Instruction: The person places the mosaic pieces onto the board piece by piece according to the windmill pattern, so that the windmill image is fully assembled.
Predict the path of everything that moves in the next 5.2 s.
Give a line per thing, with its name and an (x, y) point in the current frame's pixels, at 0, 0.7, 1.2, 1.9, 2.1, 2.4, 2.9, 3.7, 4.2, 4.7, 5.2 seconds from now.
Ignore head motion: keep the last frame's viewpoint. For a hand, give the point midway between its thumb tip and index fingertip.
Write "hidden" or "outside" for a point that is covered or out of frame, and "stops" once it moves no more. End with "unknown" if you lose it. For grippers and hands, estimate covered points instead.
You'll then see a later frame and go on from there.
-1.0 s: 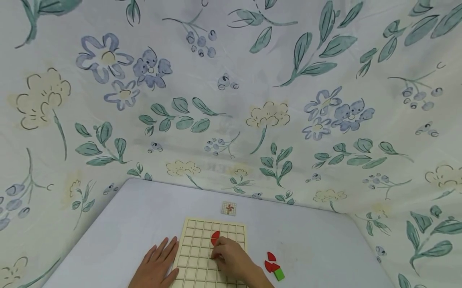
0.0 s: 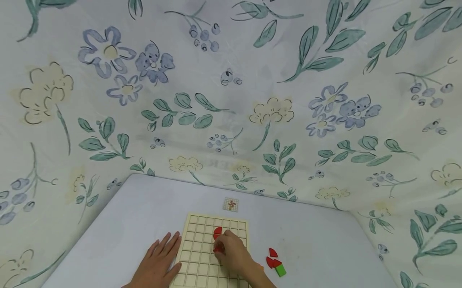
red quarter-circle mosaic piece: (217, 249) (226, 241) (218, 247) stops
right hand: (209, 253) (218, 243) (213, 244) (212, 249) (208, 248) (209, 250) (210, 251) (208, 249) (218, 249) (240, 248) (259, 243)

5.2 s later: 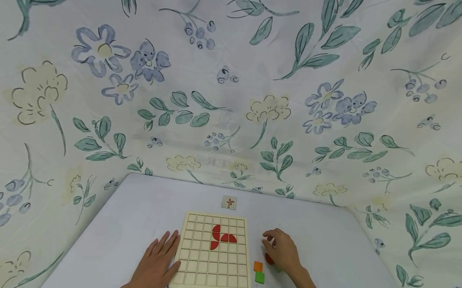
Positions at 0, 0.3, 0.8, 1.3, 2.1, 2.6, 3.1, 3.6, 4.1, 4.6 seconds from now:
red quarter-circle mosaic piece: (271, 249) (271, 249) (271, 249) (266, 239) (253, 217) (235, 221) (215, 233) (207, 242) (206, 241) hidden
right hand: (258, 240) (264, 241) (264, 252) (256, 241) (244, 218) (230, 222) (209, 233) (201, 242) (199, 242) (197, 244)

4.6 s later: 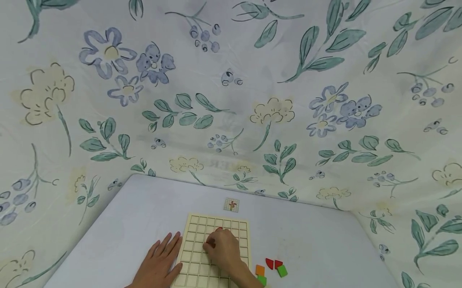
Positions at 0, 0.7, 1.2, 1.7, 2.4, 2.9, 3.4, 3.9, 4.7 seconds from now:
red quarter-circle mosaic piece: (269, 263) (269, 263) (269, 263) (269, 263) (269, 263) (269, 263) (269, 263) (269, 265) (267, 233)
right hand: (199, 246) (199, 247) (203, 250) (234, 236) (261, 246) (266, 258) (265, 266) (263, 268) (260, 234)

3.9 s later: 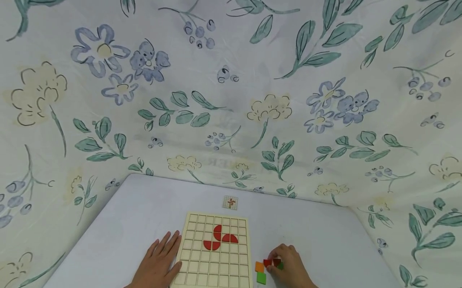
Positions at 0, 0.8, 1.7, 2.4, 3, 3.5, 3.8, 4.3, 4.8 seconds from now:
red quarter-circle mosaic piece: (268, 262) (266, 230) (248, 234) (234, 237) (225, 245) stops
right hand: (262, 264) (259, 231) (242, 235) (227, 239) (219, 242) (218, 245) (217, 248) (224, 250) (239, 252)

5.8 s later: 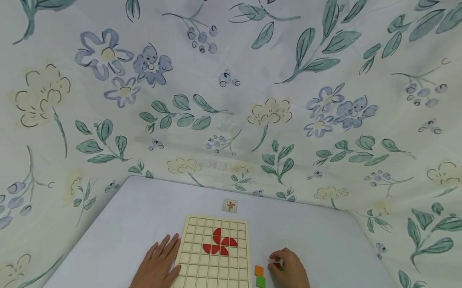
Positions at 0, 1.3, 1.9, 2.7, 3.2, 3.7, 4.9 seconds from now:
red quarter-circle mosaic piece: hidden (273, 265) (266, 261) (250, 247) (235, 251) (224, 258) (224, 259)
right hand: (264, 263) (270, 268) (261, 263) (245, 247) (230, 249) (219, 256) (219, 261)

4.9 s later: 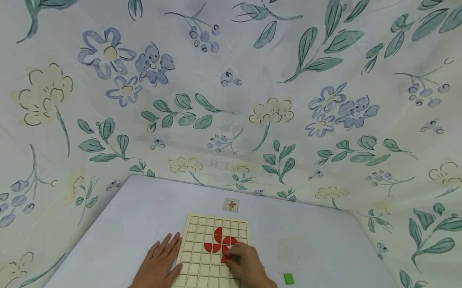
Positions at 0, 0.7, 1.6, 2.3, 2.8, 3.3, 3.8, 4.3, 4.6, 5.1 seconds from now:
green square mosaic piece: (289, 278) (289, 278) (289, 278) (289, 278) (289, 278) (289, 278) (291, 279) (290, 282) (285, 281) (262, 271)
right hand: (220, 260) (218, 264) (219, 262) (236, 261) (256, 263) (264, 274) (277, 281) (282, 286) (277, 283) (253, 273)

